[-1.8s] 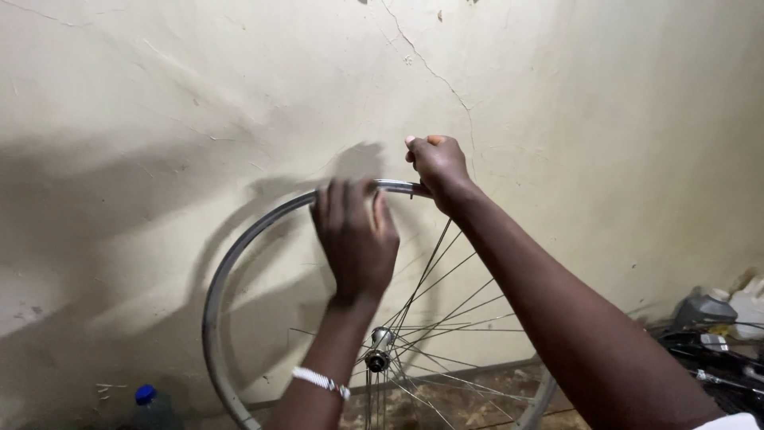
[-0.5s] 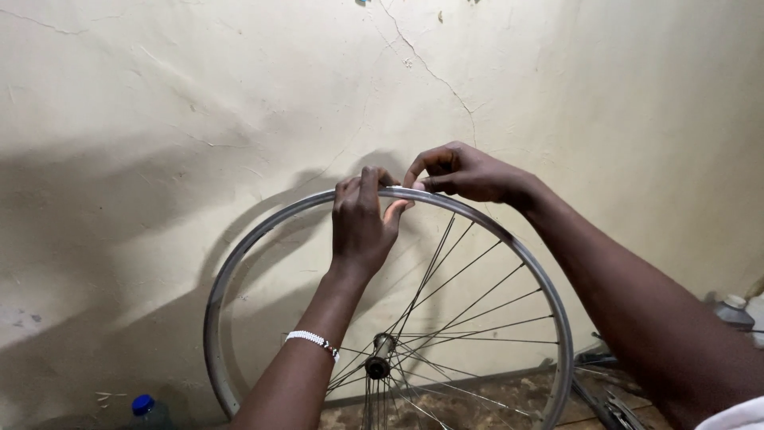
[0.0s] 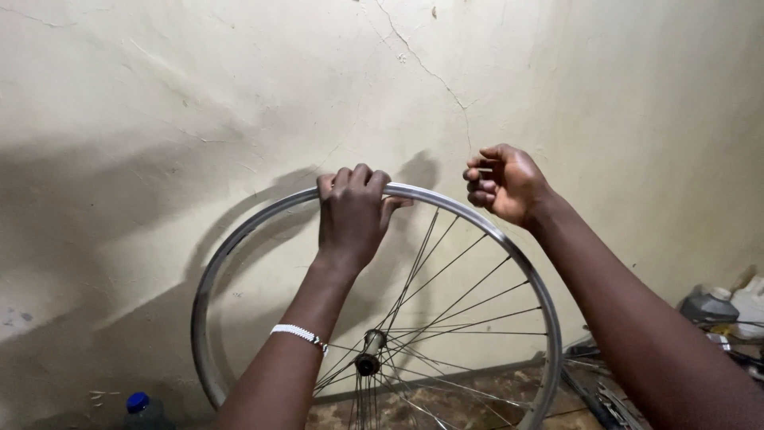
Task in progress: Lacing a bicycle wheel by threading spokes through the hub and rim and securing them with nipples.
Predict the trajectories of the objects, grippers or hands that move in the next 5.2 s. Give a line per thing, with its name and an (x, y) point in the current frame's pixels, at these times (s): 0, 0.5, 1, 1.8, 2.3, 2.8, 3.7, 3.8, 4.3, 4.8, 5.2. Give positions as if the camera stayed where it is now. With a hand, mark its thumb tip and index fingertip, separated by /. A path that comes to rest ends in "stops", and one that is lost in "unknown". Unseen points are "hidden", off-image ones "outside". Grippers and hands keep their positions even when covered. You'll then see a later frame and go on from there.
silver partly laced bicycle wheel: (372, 346) (409, 344) (394, 344) (392, 340) (392, 336) (396, 335) (392, 333) (391, 335) (392, 337) (396, 345) (398, 344)
left hand: (405, 203)/(386, 185) (321, 227)/(303, 219) (370, 280)/(376, 274) (368, 310)/(373, 303) (385, 271)/(356, 263) (372, 264)/(368, 263) (322, 234)/(324, 240) (325, 208)/(325, 208) (349, 197)/(356, 197) (354, 207)/(359, 199) (357, 204)/(360, 201)
right hand: (482, 150)/(470, 162) (450, 172)/(454, 185) (420, 178)/(429, 197) (416, 167)/(433, 195) (410, 164)/(419, 194) (424, 172)/(427, 194) (417, 168)/(422, 192) (414, 169)/(420, 192) (421, 170)/(427, 194) (403, 168)/(417, 187) (370, 177)/(382, 196)

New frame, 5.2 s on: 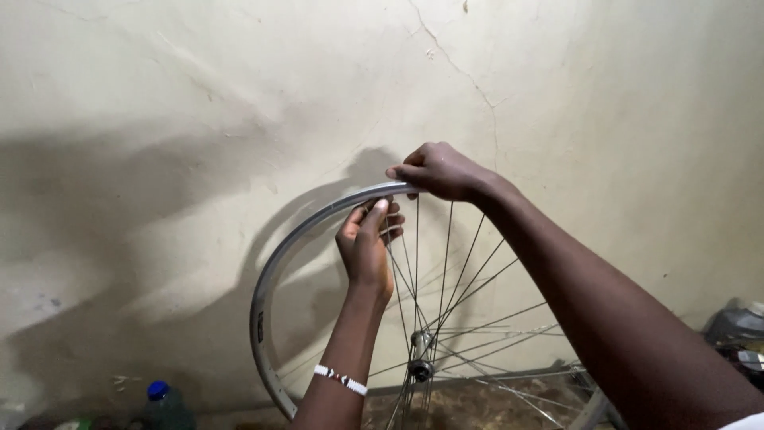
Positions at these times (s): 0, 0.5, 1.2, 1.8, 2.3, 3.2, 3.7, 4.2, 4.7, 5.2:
left hand: (384, 203)/(386, 200) (399, 202)/(386, 208) (372, 218)/(363, 227) (391, 229)/(380, 232) (387, 238)/(412, 249) (372, 284)/(367, 264) (371, 228)/(372, 229) (411, 218)/(396, 222) (434, 237)/(421, 236) (441, 233)/(433, 235)
right hand: (397, 175)/(408, 195) (402, 176)/(413, 198) (403, 175)/(414, 199) (400, 177)/(416, 202) (408, 174)/(421, 199) (401, 169)/(428, 198) (401, 172)/(415, 197) (399, 171)/(415, 199) (398, 169)/(414, 198) (410, 172)/(421, 197)

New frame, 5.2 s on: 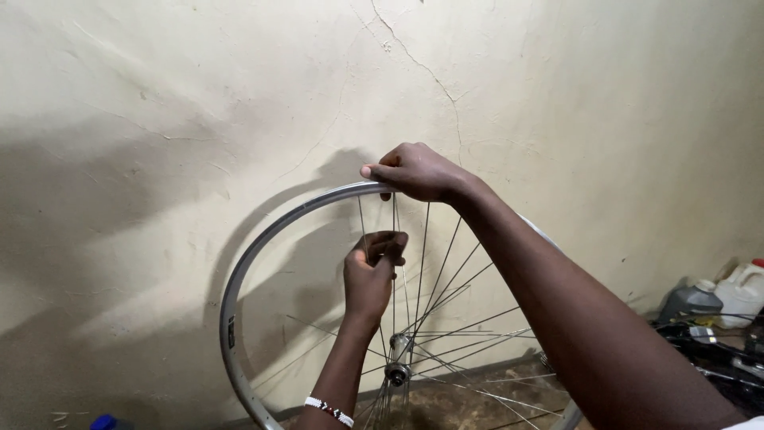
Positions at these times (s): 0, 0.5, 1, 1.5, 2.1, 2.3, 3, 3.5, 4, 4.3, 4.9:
silver partly laced bicycle wheel: (400, 351) (400, 350) (402, 351) (411, 358) (415, 359) (415, 357) (421, 348) (415, 354) (413, 361) (409, 366) (410, 369)
left hand: (405, 236)/(398, 237) (363, 204)/(362, 200) (369, 214)/(367, 211) (389, 216)/(385, 214) (390, 217)/(388, 214) (390, 215)/(392, 212) (295, 266)/(248, 275) (421, 207)/(422, 198) (410, 209)/(427, 220) (395, 198)/(409, 202) (381, 173)/(403, 202)
right hand: (370, 173)/(384, 198) (367, 174)/(384, 200) (374, 176)/(368, 173) (384, 196)/(367, 187) (390, 173)/(384, 181) (406, 143)/(399, 153) (434, 160)/(424, 165) (415, 153)/(408, 171) (408, 149)/(405, 167) (380, 163)/(375, 159) (415, 194)/(399, 182)

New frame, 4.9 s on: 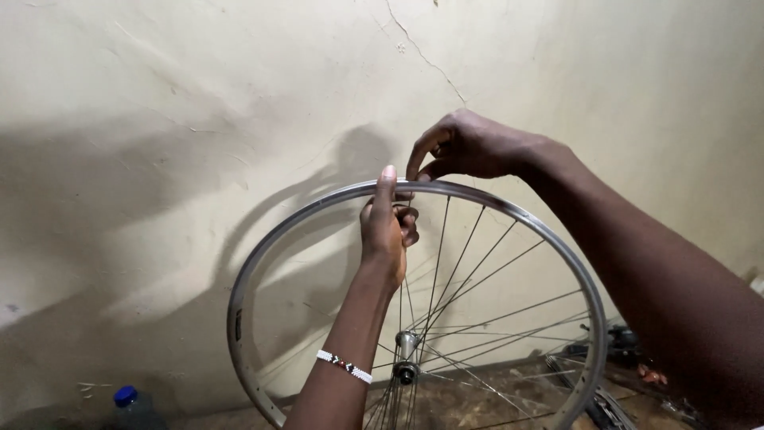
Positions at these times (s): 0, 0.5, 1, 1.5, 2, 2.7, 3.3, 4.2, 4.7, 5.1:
silver partly laced bicycle wheel: (407, 350) (402, 348) (396, 348) (400, 344) (402, 345) (403, 343) (402, 343) (399, 348) (396, 351) (387, 337)
left hand: (387, 167)/(407, 195) (373, 172)/(403, 199) (394, 202)/(398, 199) (407, 202)/(412, 199) (407, 203)/(413, 201) (419, 204)/(424, 201) (421, 202)/(425, 201) (425, 205)/(427, 202) (418, 199)/(425, 201) (372, 215)/(386, 259)
right hand: (418, 187)/(403, 176) (406, 180)/(396, 178) (400, 184)/(387, 178) (403, 181)/(388, 173) (412, 185)/(400, 178) (420, 188)/(442, 150) (425, 184)/(438, 161) (432, 181)/(444, 161) (437, 151)/(438, 153) (439, 161)/(455, 175)

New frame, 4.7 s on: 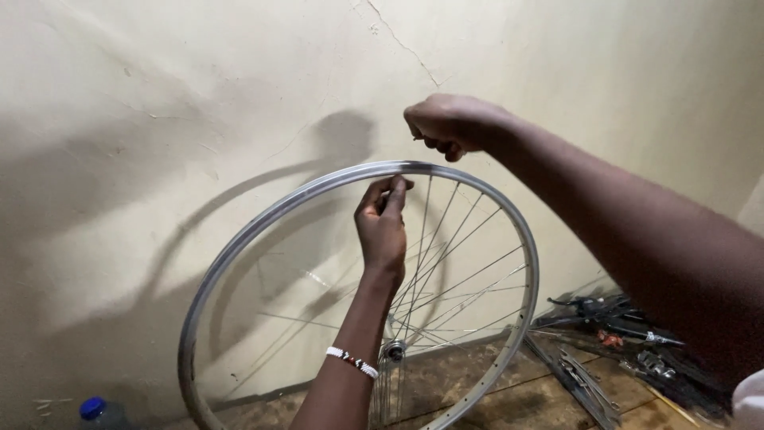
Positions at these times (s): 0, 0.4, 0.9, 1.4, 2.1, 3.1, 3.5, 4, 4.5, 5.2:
silver partly laced bicycle wheel: (387, 328) (373, 318) (363, 311) (358, 312) (365, 325) (397, 330) stops
left hand: (402, 179)/(408, 181) (358, 196)/(373, 240) (233, 266)/(283, 284) (333, 204)/(334, 198) (407, 185)/(409, 180) (366, 187)/(368, 185) (376, 185)/(375, 185) (375, 185)/(371, 185) (372, 182)/(366, 187) (364, 190)/(374, 183)
right hand: (417, 132)/(419, 134) (418, 142)/(433, 157) (410, 149)/(434, 168) (405, 150)/(420, 172) (478, 162)/(482, 189) (429, 132)/(440, 153) (385, 123)/(393, 141) (389, 137)/(398, 156) (388, 140)/(393, 157) (383, 143)/(390, 160)

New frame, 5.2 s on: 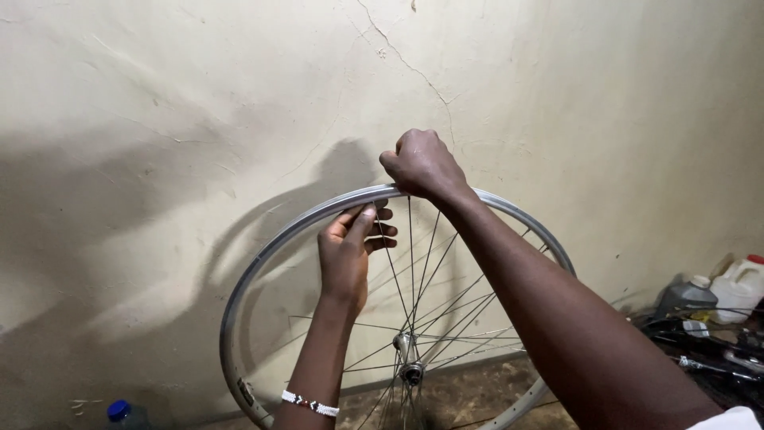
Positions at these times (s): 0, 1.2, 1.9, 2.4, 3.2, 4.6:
left hand: (373, 210)/(383, 202) (369, 209)/(366, 213) (382, 205)/(378, 205) (376, 205)/(376, 205) (375, 205)/(377, 203) (388, 210)/(371, 181)

